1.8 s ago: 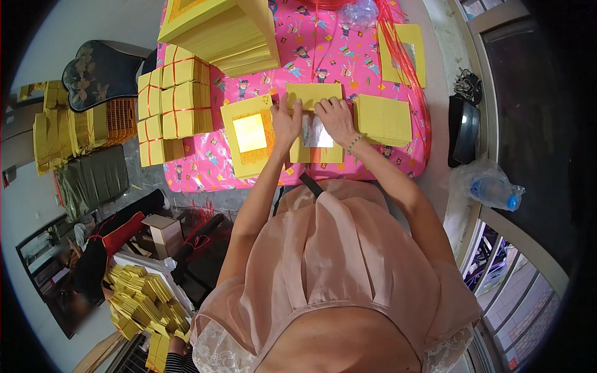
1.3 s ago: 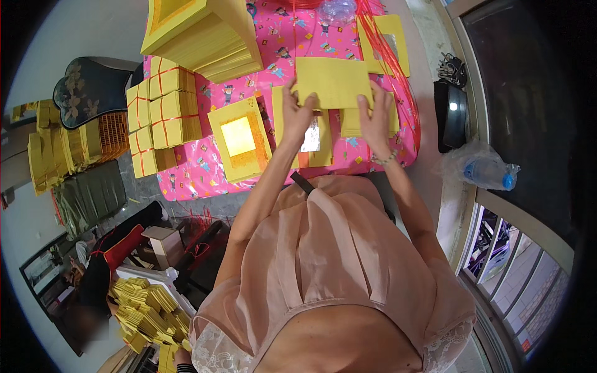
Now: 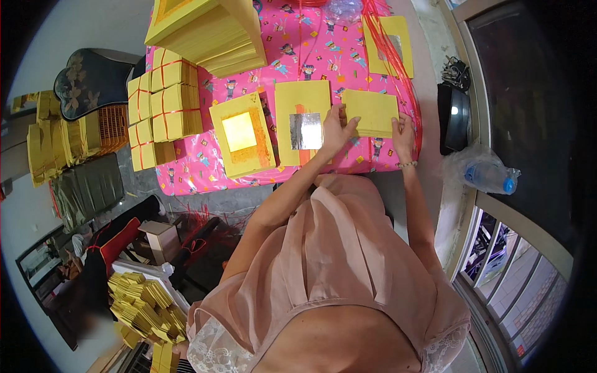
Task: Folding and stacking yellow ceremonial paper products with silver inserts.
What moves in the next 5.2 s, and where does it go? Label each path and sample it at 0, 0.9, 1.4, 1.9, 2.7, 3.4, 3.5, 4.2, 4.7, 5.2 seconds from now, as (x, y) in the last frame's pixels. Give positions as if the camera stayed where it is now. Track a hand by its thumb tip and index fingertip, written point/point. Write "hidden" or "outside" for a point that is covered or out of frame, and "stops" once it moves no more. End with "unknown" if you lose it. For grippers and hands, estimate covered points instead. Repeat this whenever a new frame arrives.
left hand: (356, 121)/(343, 107) (298, 163)/(306, 146) (302, 156)/(307, 142) (301, 156)/(310, 142) (302, 161)/(307, 141) (303, 155)/(304, 147) (303, 154)/(303, 147) (302, 151)/(301, 148) (309, 160)/(306, 146) (304, 157)/(311, 141)
right hand: (394, 119)/(397, 116) (318, 88)/(317, 76) (319, 87)/(316, 79) (318, 87)/(317, 78) (324, 133)/(323, 127) (328, 150)/(330, 148) (327, 149)/(330, 147) (327, 149)/(330, 146) (329, 150)/(326, 145) (323, 100)/(319, 90)

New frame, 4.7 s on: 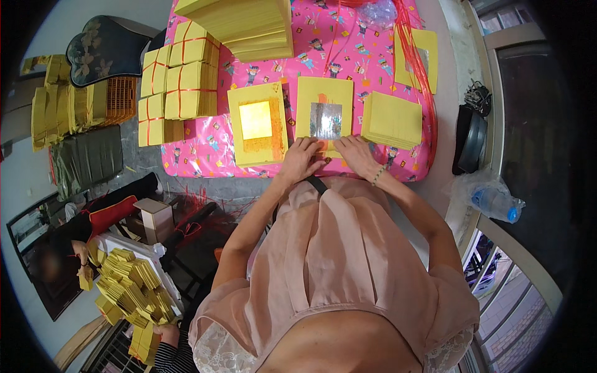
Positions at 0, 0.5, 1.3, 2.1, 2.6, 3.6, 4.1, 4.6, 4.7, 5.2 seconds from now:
yellow paper sheet with silver foil: (325, 116) (324, 116) (323, 116) (323, 116) (323, 116) (324, 110) (324, 100) stops
left hand: (321, 160)/(320, 145) (315, 155)/(325, 141) (316, 158)/(312, 122) (315, 158)/(313, 127) (316, 158)/(315, 128) (308, 131)/(304, 120) (326, 138)/(329, 110) (333, 134)/(334, 102) unknown
right hand: (342, 152)/(340, 147) (343, 101)/(341, 91) (340, 103)/(349, 88) (336, 156)/(349, 134) (333, 153)/(333, 136) (334, 123)/(331, 118) (333, 99)/(335, 97) (334, 88)/(337, 79) (335, 86)/(337, 76) (326, 89)/(326, 79)

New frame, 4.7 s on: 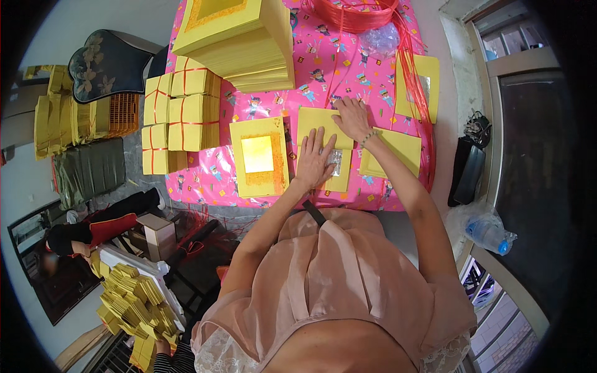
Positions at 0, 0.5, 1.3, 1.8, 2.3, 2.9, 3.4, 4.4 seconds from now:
yellow paper sheet with silver foil: (326, 128) (326, 128) (325, 128) (324, 129) (326, 128) (326, 128) (325, 127) (361, 115)
right hand: (336, 117)/(339, 106) (327, 119)/(328, 108) (327, 119)/(328, 109) (326, 133)/(331, 125) (334, 147)/(337, 144) (333, 148)/(336, 145) (327, 150)/(333, 141) (389, 133)/(401, 120)

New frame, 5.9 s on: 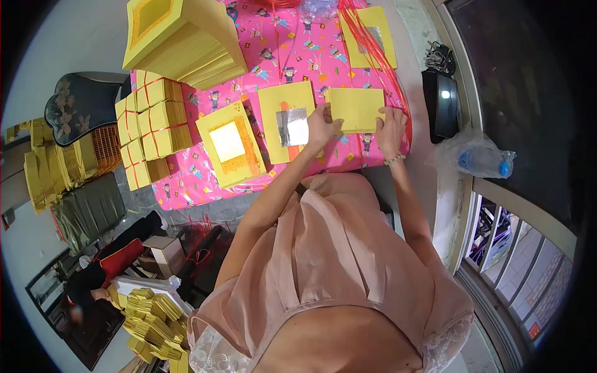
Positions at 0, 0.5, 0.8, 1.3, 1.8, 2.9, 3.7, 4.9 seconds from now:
yellow paper sheet with silver foil: (356, 107) (355, 109) (342, 110) stops
yellow paper sheet with silver foil: (289, 121) (289, 121) (289, 121) (289, 123) (289, 123) (289, 122) (284, 117) (273, 113)
left hand: (342, 120)/(332, 106) (335, 114)/(320, 102) (298, 150)/(293, 135) (291, 164)/(291, 147) (291, 160)/(289, 153) (290, 155)/(289, 151) (286, 147)/(289, 128) (254, 141)/(247, 125)
right hand: (381, 120)/(383, 111) (389, 110)/(392, 104) (331, 139)/(329, 135) (314, 157)/(309, 148) (311, 151)/(314, 148) (310, 152)/(313, 147) (303, 138)/(302, 131) (322, 73)/(310, 75)

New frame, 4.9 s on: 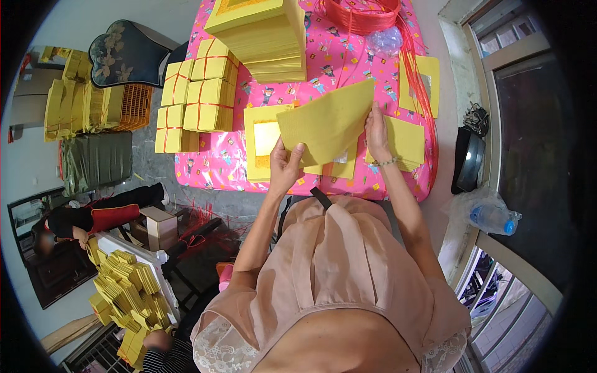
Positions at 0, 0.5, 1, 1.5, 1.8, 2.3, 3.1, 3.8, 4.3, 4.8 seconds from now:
yellow paper sheet with silver foil: (328, 125) (350, 151) (359, 143) (362, 144) (362, 143) (371, 149) (369, 148) (370, 157) (367, 158) (362, 155)
left hand: (302, 144)/(298, 128) (339, 153)/(342, 140) (348, 142)/(350, 133) (350, 136)/(351, 128) (350, 136)/(353, 128) (357, 147)/(355, 130) (360, 138)/(361, 126) (362, 145)/(364, 129) (360, 147)/(364, 132) (351, 144)/(352, 128)
right hand: (374, 104)/(361, 103) (350, 138)/(338, 138) (366, 141)/(366, 130) (368, 141)/(368, 132) (368, 141)/(369, 131) (371, 154)/(380, 136) (381, 139)/(378, 131) (401, 136)/(395, 139) (384, 160)/(377, 163) (370, 178)/(363, 177)

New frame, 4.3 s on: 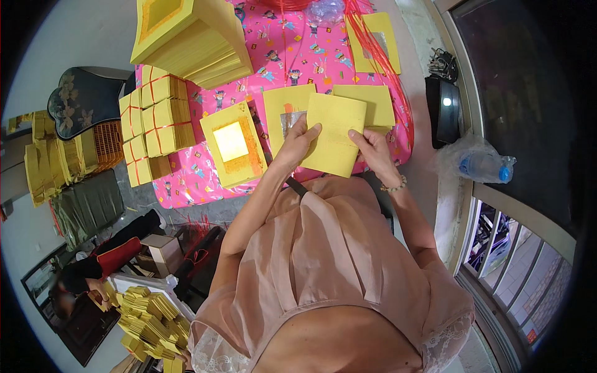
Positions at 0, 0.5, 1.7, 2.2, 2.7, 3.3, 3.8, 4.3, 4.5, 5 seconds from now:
yellow paper sheet with silver foil: (333, 134) (326, 133) (361, 104) stops
left hand: (322, 125)/(323, 109) (312, 125)/(310, 108) (338, 101)/(329, 89) (343, 100)/(333, 93) (345, 104)/(332, 92) (311, 133)/(313, 129) (318, 164)/(319, 158) (315, 176)/(317, 168) (314, 176)/(316, 167) (297, 157)/(297, 147)
right hand: (351, 132)/(345, 136) (340, 155)/(334, 155) (386, 111)/(384, 111) (381, 119)/(383, 124) (386, 119)/(393, 108) (372, 118)/(375, 109) (370, 119)/(368, 110) (356, 143)/(362, 117) (356, 142)/(362, 118) (353, 133)/(361, 110)

